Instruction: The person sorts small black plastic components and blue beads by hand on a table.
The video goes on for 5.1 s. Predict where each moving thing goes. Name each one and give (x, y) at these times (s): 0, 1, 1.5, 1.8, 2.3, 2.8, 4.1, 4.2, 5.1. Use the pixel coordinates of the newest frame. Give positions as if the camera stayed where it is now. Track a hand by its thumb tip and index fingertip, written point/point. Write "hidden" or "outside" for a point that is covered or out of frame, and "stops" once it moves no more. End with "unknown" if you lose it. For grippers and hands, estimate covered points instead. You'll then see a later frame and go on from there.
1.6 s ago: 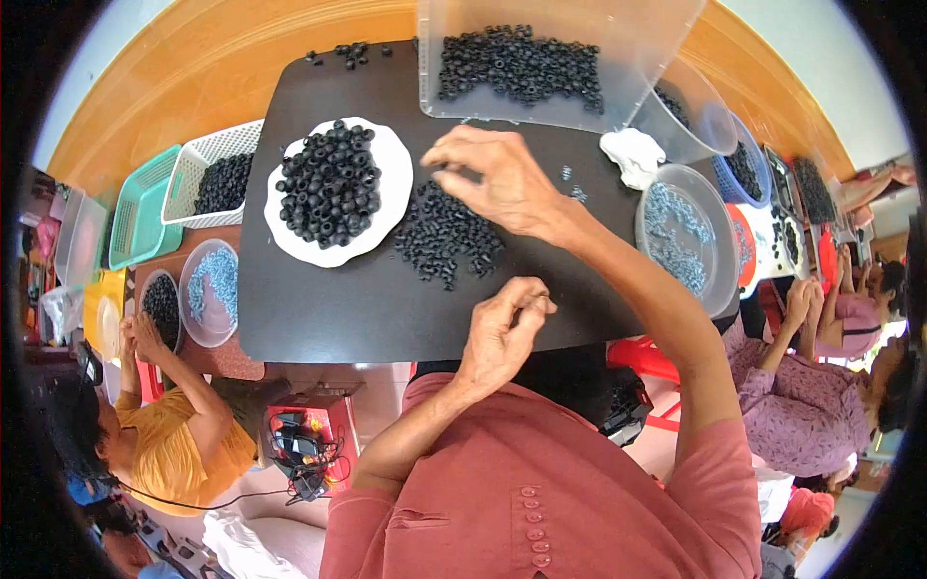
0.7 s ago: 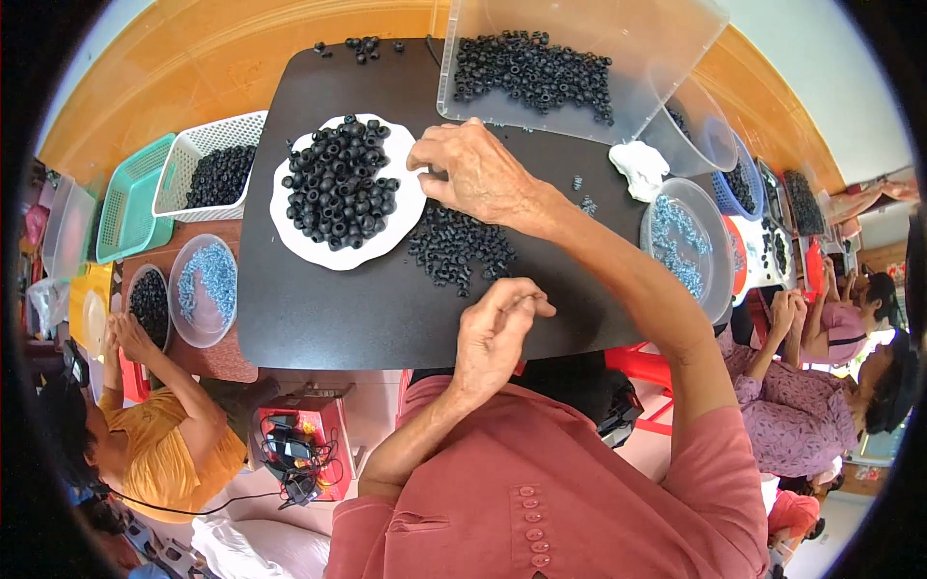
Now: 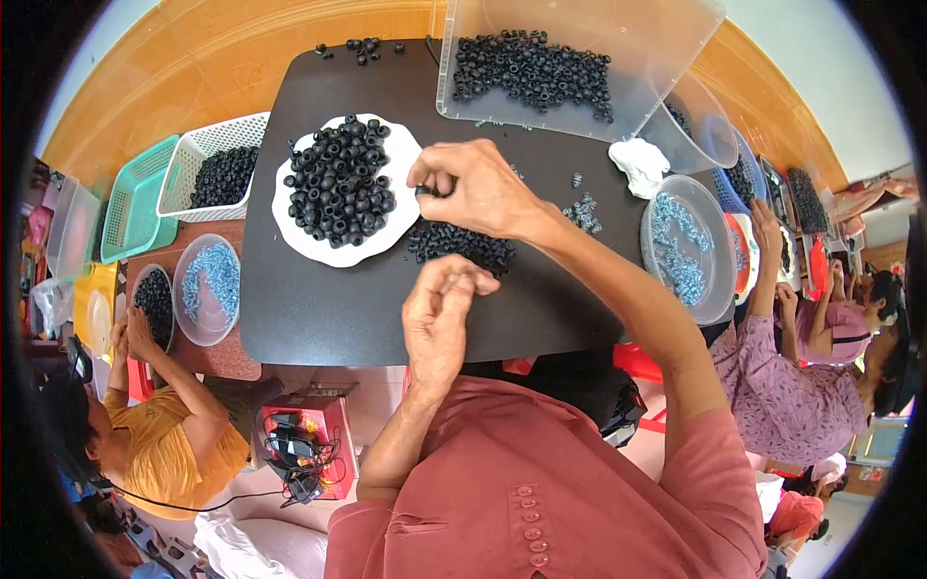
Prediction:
large black plastic bead: (423, 191) (506, 277) (518, 287) (521, 288) (521, 292) (517, 285) (510, 279) stops
small blue spring: hidden (532, 225) (521, 225) (533, 222) (548, 208) stops
small blue spring: hidden hidden hidden hidden (529, 129) (517, 143) (516, 243) (515, 262) hidden
left hand: (465, 278)/(473, 268) (507, 281)/(510, 262) (517, 291)/(524, 281) (519, 292)/(527, 282) (522, 298)/(528, 288) (514, 290)/(525, 281) (508, 286)/(517, 273) stops
right hand: (426, 198)/(419, 183) (519, 271)/(509, 263) (527, 235)/(521, 221) (531, 230)/(533, 224) (530, 135)/(528, 122) (526, 144)/(526, 135) (534, 224)/(525, 214) (533, 259)/(523, 253) (531, 280)/(531, 272)

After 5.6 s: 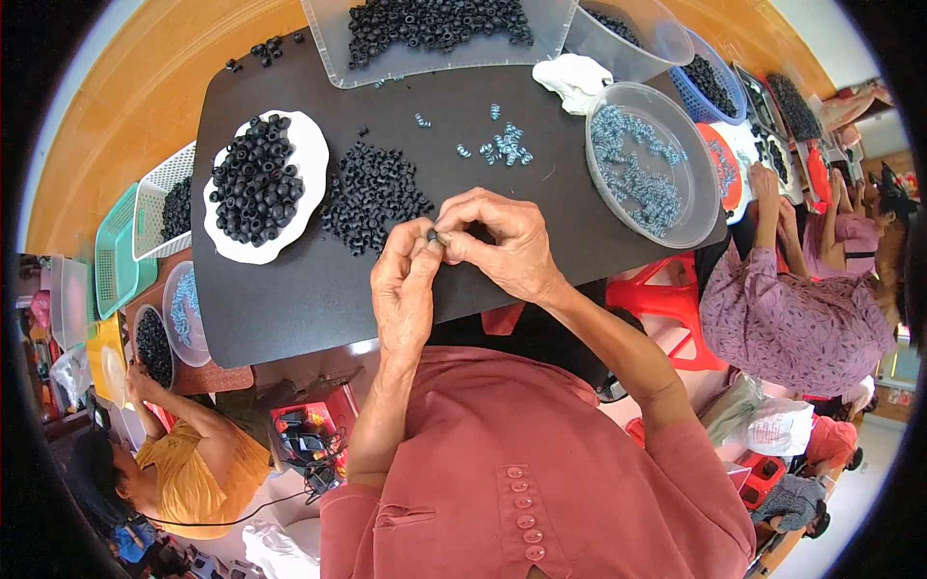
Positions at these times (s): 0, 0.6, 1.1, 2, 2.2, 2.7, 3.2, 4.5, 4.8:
large black plastic bead: (432, 234) (453, 270) (440, 267) (443, 245) (446, 243) (451, 246) (454, 237) (489, 185) hidden
small black plastic insert: hidden hidden (432, 205) (453, 236) (455, 237) hidden hidden hidden hidden
left hand: (430, 243)/(435, 231) (451, 277)/(458, 265) (440, 275)/(447, 263) (437, 251)/(448, 237) (440, 250)/(446, 239) (444, 247)/(458, 232) (443, 247)/(456, 228) (424, 240)/(448, 237) (442, 246)/(459, 244)
right hand: (450, 238)/(445, 228) (463, 211)/(457, 197) (435, 216)/(431, 199) (464, 244)/(455, 235) (466, 245)/(458, 235) (467, 251)/(461, 236) (462, 257)/(452, 225) (471, 196)/(482, 176) (610, 10)/(622, 3)

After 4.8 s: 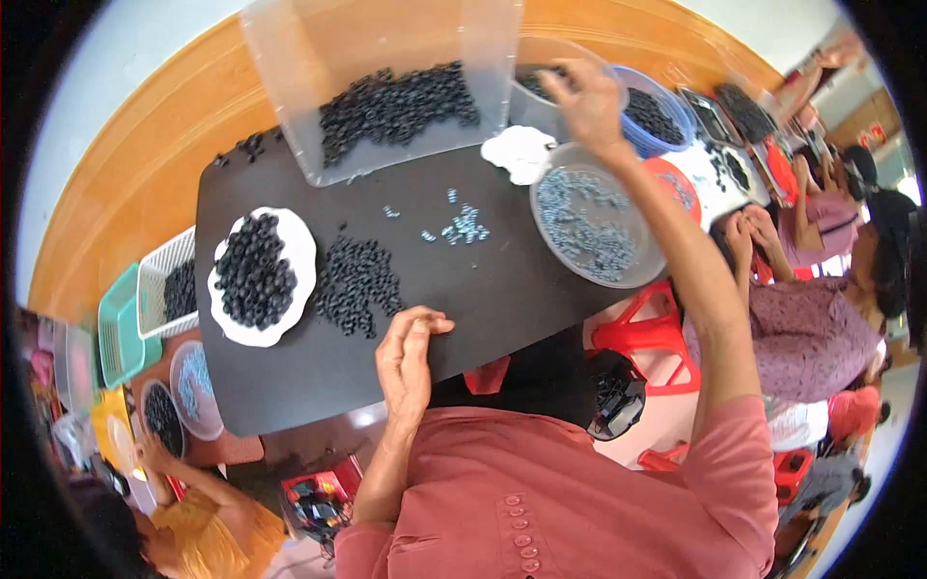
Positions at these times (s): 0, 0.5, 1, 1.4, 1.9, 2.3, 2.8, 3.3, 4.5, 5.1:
large black plastic bead: hidden hidden hidden hidden hidden hidden hidden hidden (352, 305) (407, 293)
small blue spring: hidden hidden hidden (383, 177) (378, 217) (433, 273) (428, 275) stops
left hand: (418, 321)/(434, 317) (431, 323)/(442, 316) (439, 326)/(448, 321) (436, 321)/(447, 317) (428, 322)/(438, 319) (267, 309)/(266, 286) (274, 301)/(278, 274) (281, 292)/(279, 270) (339, 310)/(344, 292) (394, 298)/(400, 281)
right hand: (540, 79)/(551, 68) (398, 161)/(388, 152) (381, 181)/(377, 175) (390, 179)/(385, 174) (390, 226)/(375, 213) (438, 282)/(429, 273) (434, 283)/(423, 274) (434, 280)/(422, 275) (431, 278)/(423, 270) (431, 278)/(424, 268)

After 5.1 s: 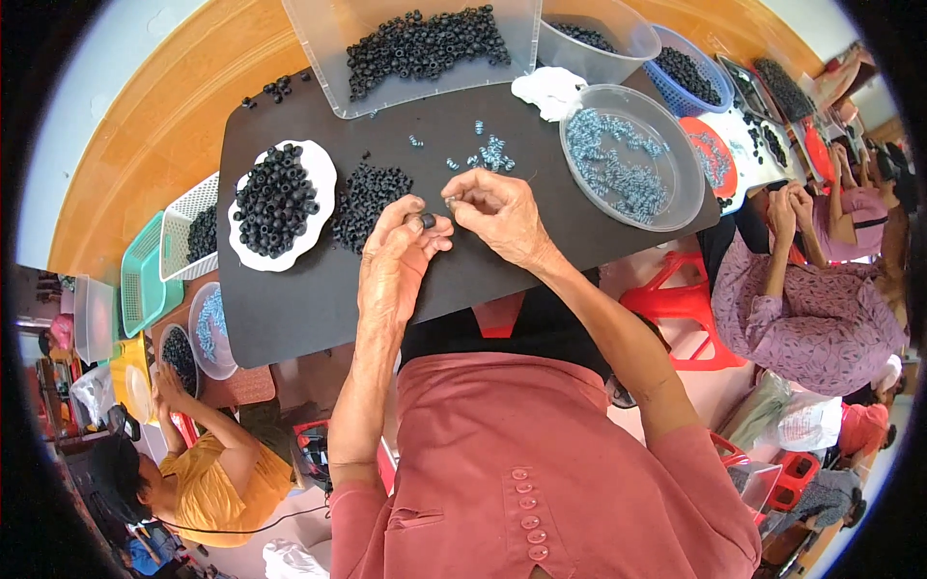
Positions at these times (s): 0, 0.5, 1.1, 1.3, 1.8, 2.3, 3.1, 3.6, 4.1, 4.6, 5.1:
large black plastic bead: (427, 220) (427, 208) (444, 210) (450, 218) (448, 214) (451, 217) (437, 230) (449, 248) (454, 248) (470, 246) (475, 247)
left hand: (414, 224)/(421, 208) (409, 212)/(419, 199) (428, 212)/(443, 202) (437, 217)/(452, 208) (440, 219)/(448, 209) (446, 219)/(454, 209) (436, 236)/(440, 222) (448, 254)/(448, 240) (452, 253)/(453, 242) (469, 253)/(471, 241) (473, 258)/(475, 245)
right hand: (454, 208)/(448, 198) (458, 211)/(453, 200) (459, 209)/(456, 202) (460, 211)/(454, 203) (461, 211)/(453, 199) (455, 215)/(450, 204) (449, 225)/(449, 215) (545, 183)/(544, 175) (548, 126)/(546, 119) (428, 156)/(424, 149) (376, 154)/(366, 152)

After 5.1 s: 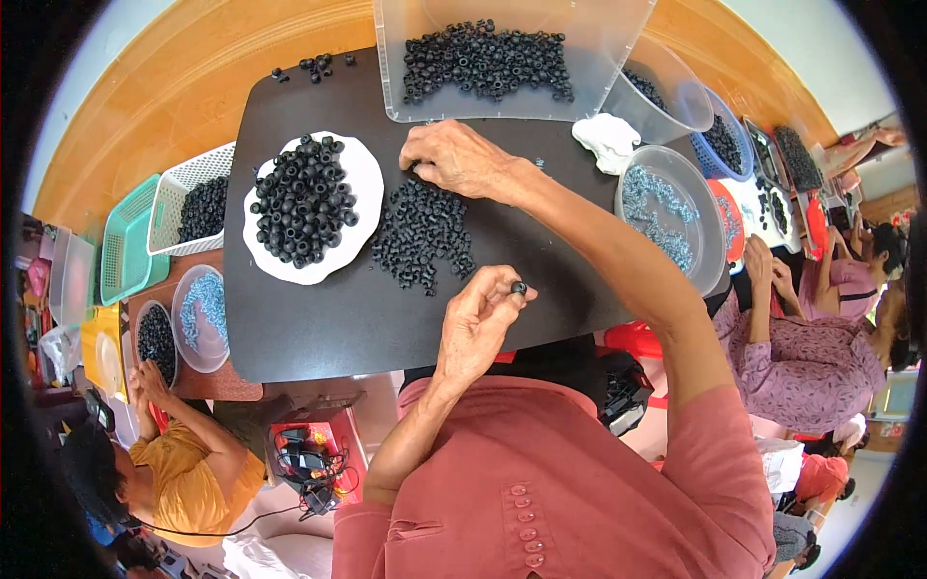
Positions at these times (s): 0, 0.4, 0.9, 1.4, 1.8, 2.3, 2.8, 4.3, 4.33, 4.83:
large black plastic bead: (519, 288) (503, 283) (497, 276) (499, 278) (500, 277) (503, 278) (505, 279) (512, 278) stops
small black plastic insert: (413, 165) (478, 201) (509, 268) (505, 271) (504, 272) (509, 272) hidden hidden hidden hidden
left hand: (515, 299)/(519, 286) (504, 289)/(506, 278) (490, 287)/(495, 271) (491, 286)/(495, 274) (497, 286)/(498, 273) (499, 285)/(500, 276) (498, 284)/(501, 273) (502, 283)/(512, 270) (504, 285)/(512, 272) (512, 285)/(513, 279)
right hand: (421, 167)/(410, 162) (491, 207)/(480, 199) (520, 271)/(508, 264) (516, 278)/(507, 267) (515, 274)/(508, 265) (516, 276)/(509, 270) (514, 283)/(507, 270) (524, 279)/(523, 264) stops

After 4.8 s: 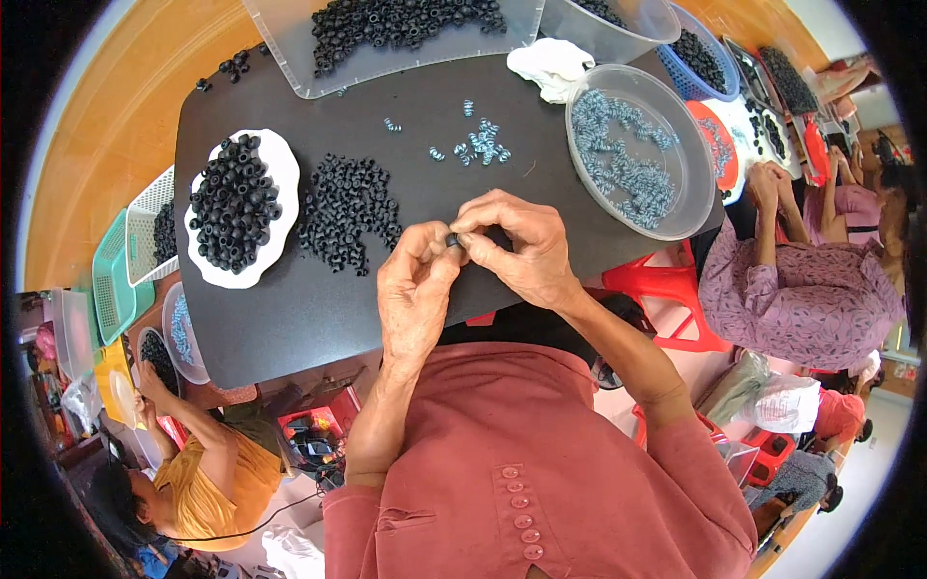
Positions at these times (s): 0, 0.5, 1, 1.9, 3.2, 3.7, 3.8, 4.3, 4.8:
left hand: (453, 250)/(454, 242) (447, 242)/(455, 221) (448, 244)/(459, 227) (431, 234)/(446, 222) (452, 257)/(457, 247) (456, 262)/(458, 248) (455, 263)/(456, 251) (460, 265)/(461, 254) (450, 260)/(455, 250)
right hand: (465, 240)/(464, 227) (463, 243)/(454, 220) (459, 252)/(452, 222) (455, 242)/(451, 212) (349, 165)/(335, 151) (394, 169)/(385, 158) (373, 133)/(365, 121) (375, 104)/(366, 97) (426, 164)/(418, 156)

